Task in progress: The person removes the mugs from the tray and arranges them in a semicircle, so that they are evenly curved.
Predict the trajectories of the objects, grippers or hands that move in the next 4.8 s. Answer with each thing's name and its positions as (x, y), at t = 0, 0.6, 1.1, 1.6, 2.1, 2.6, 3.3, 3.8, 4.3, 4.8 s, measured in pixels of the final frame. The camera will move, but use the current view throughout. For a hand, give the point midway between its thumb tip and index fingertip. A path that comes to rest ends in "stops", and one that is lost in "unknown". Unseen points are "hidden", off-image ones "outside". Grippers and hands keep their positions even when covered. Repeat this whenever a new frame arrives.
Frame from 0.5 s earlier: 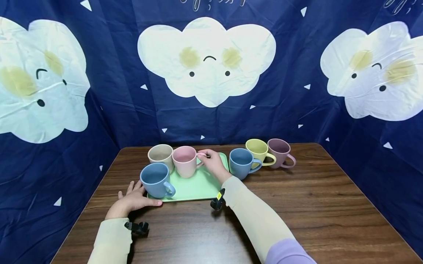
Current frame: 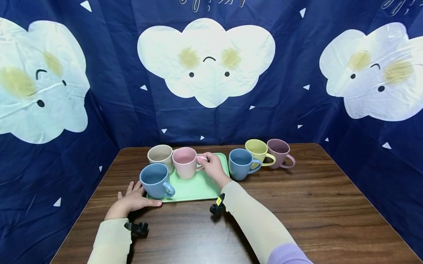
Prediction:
pink mug: (185, 162) (187, 159) (196, 152) (214, 146) (229, 142) (246, 136) (269, 132) (284, 134) (298, 135) (306, 138)
right hand: (191, 159) (194, 156) (204, 149) (222, 144) (237, 140) (255, 135) (279, 132) (295, 133) (309, 136) (316, 140)

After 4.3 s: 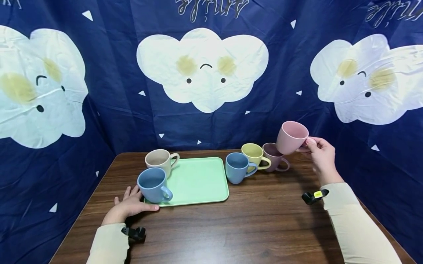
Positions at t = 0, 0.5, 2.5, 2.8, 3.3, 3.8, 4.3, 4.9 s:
pink mug: (291, 138) (299, 141) (294, 160) stops
right hand: (302, 139) (309, 143) (302, 162) (302, 162) (302, 163) (305, 152) (282, 142) (235, 143)

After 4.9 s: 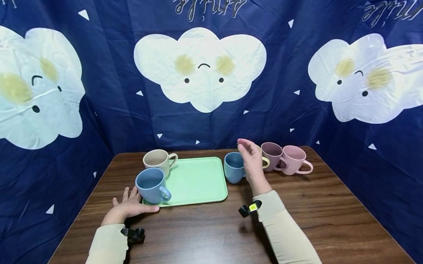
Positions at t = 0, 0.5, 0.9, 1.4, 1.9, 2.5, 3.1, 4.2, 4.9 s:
blue mug: (151, 185) (151, 185) (151, 185) (151, 185) (150, 185) (151, 185) (154, 183) (201, 154) (237, 144)
right hand: (234, 143) (204, 158) (189, 171) (168, 179) (156, 188) (159, 186) (163, 182) (209, 154) (245, 145)

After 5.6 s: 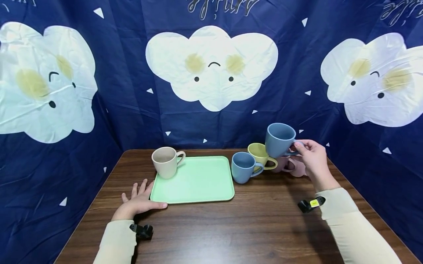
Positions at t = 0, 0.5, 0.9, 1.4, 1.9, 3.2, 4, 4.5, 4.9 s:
blue mug: (280, 140) (297, 140) (310, 141) (323, 142) (331, 145) (329, 160) (326, 171) stops
right hand: (289, 143) (309, 144) (324, 145) (336, 147) (344, 151) (340, 168) (335, 177) stops

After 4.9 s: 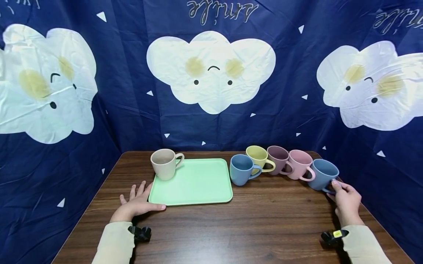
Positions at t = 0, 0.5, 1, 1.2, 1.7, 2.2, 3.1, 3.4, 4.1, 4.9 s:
right hand: (330, 182) (339, 160) (294, 133) (275, 128) (235, 125) (199, 135) (175, 155) (173, 155) (171, 162) (175, 165)

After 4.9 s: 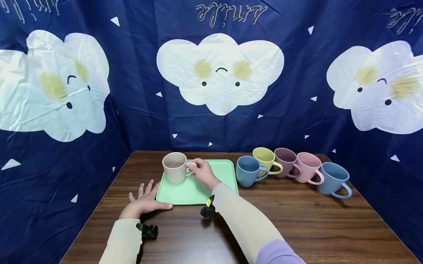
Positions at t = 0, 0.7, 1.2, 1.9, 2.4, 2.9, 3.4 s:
beige mug: (175, 167) (185, 171) (196, 174) (212, 174) (229, 177) (245, 181) (256, 185)
right hand: (182, 165) (192, 168) (203, 171) (220, 172) (238, 177) (254, 179) (266, 184)

